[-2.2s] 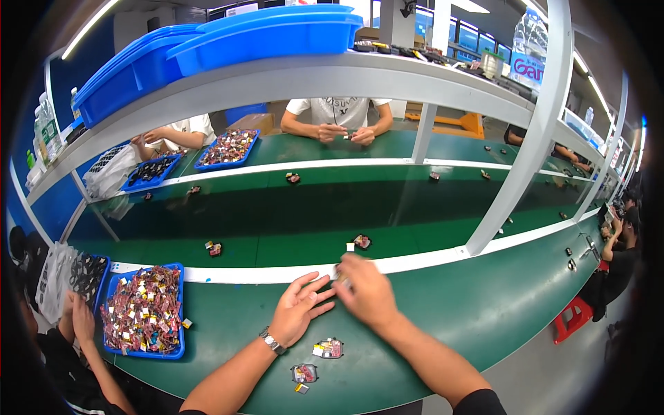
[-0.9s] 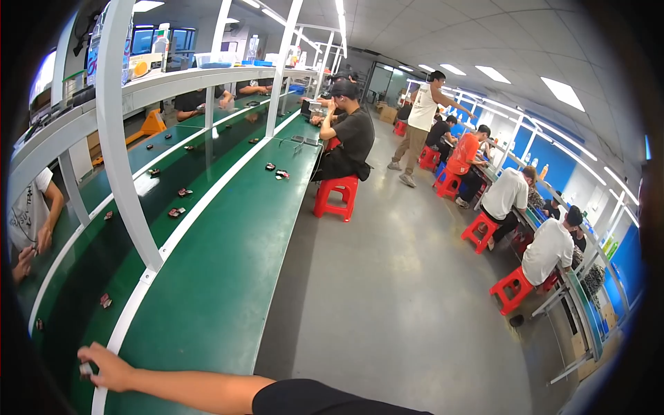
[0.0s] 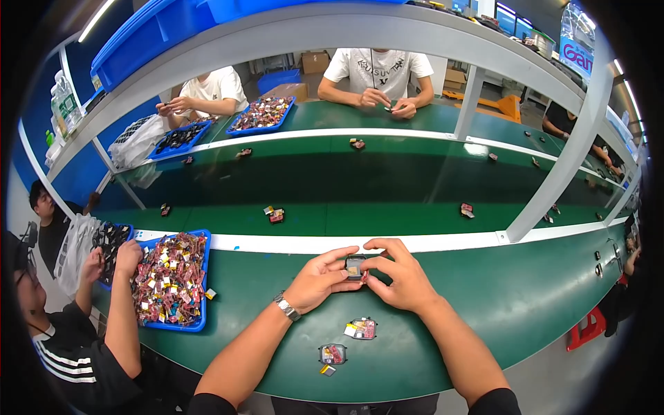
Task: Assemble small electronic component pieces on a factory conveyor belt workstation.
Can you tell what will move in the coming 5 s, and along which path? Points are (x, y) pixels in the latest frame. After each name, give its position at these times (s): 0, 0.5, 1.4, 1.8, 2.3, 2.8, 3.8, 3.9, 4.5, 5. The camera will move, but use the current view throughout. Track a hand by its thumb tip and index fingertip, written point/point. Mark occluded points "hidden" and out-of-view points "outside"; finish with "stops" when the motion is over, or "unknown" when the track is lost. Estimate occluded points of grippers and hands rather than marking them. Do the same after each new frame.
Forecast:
left hand: (347, 270)/(357, 252) (354, 285)/(361, 260) (345, 270)/(355, 258) stops
right hand: (370, 277)/(363, 267) (363, 281)/(365, 274) (357, 278)/(356, 270) (356, 279)/(352, 271) (354, 281)/(348, 271) (353, 281)/(349, 270) (358, 277)/(355, 265) (358, 275)/(353, 264) (358, 276)/(359, 273) (354, 272)/(355, 261)

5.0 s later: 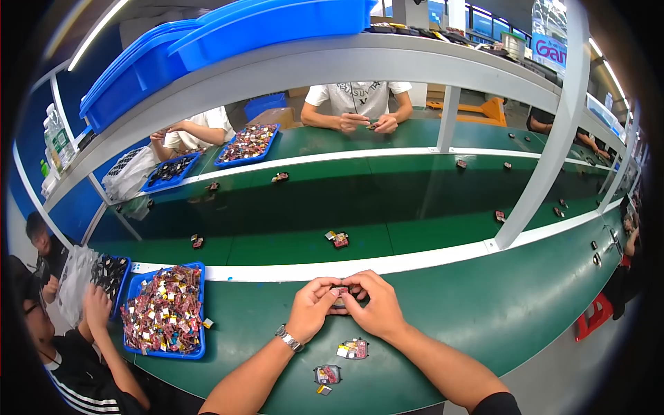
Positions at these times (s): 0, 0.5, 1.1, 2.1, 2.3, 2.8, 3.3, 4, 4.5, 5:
small black electronic module with red circuit board: (340, 296) (348, 292) (354, 295) (365, 298) (365, 298) (372, 294) (430, 232) (457, 229) stops
small black electronic module with red circuit board: (339, 240) (339, 240) (339, 240) (339, 240) (339, 240) (339, 240) (339, 240) (420, 259) (348, 328) (351, 307)
left hand: (337, 291)/(343, 284) (333, 292)/(341, 282) (333, 293)/(341, 283) (337, 294)/(345, 285) (337, 294)/(344, 285) (338, 293)/(343, 283) (339, 287)/(342, 274) (331, 292)/(335, 287) (347, 303)/(362, 303) (347, 308)/(355, 295)
right hand: (348, 295)/(349, 284) (348, 299)/(349, 292) (348, 298)/(349, 290) (353, 303)/(353, 295) (354, 303)/(352, 296) (354, 302)/(353, 292) (418, 234)/(424, 226) (401, 260)/(412, 243) (368, 321)/(359, 300) (365, 312)/(362, 303)

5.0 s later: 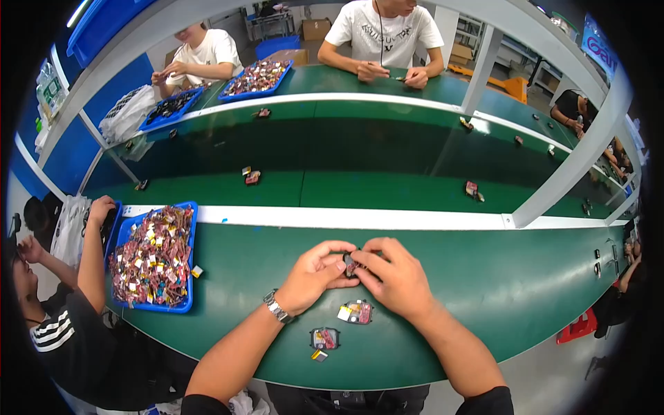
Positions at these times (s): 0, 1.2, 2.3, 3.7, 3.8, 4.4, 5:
small black electronic module with red circuit board: (352, 265) (377, 269) (373, 272) (358, 271) (357, 270) (357, 275) (362, 284)
right hand: (364, 269)/(362, 258) (354, 276)/(354, 268) (356, 276)/(351, 264) (359, 272)/(357, 264) (358, 271)/(357, 262) (359, 267)/(357, 260) (359, 264)/(360, 249)

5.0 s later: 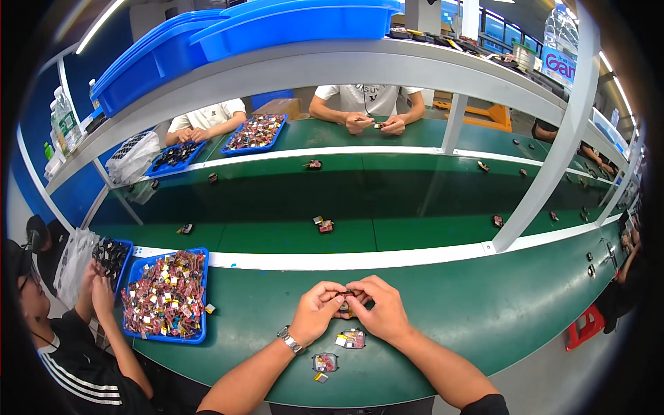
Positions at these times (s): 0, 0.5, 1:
small black electronic module with red circuit board: (345, 304) (346, 302) (415, 228)
right hand: (350, 298)/(351, 285) (352, 297)/(352, 287) (416, 223)/(423, 218)

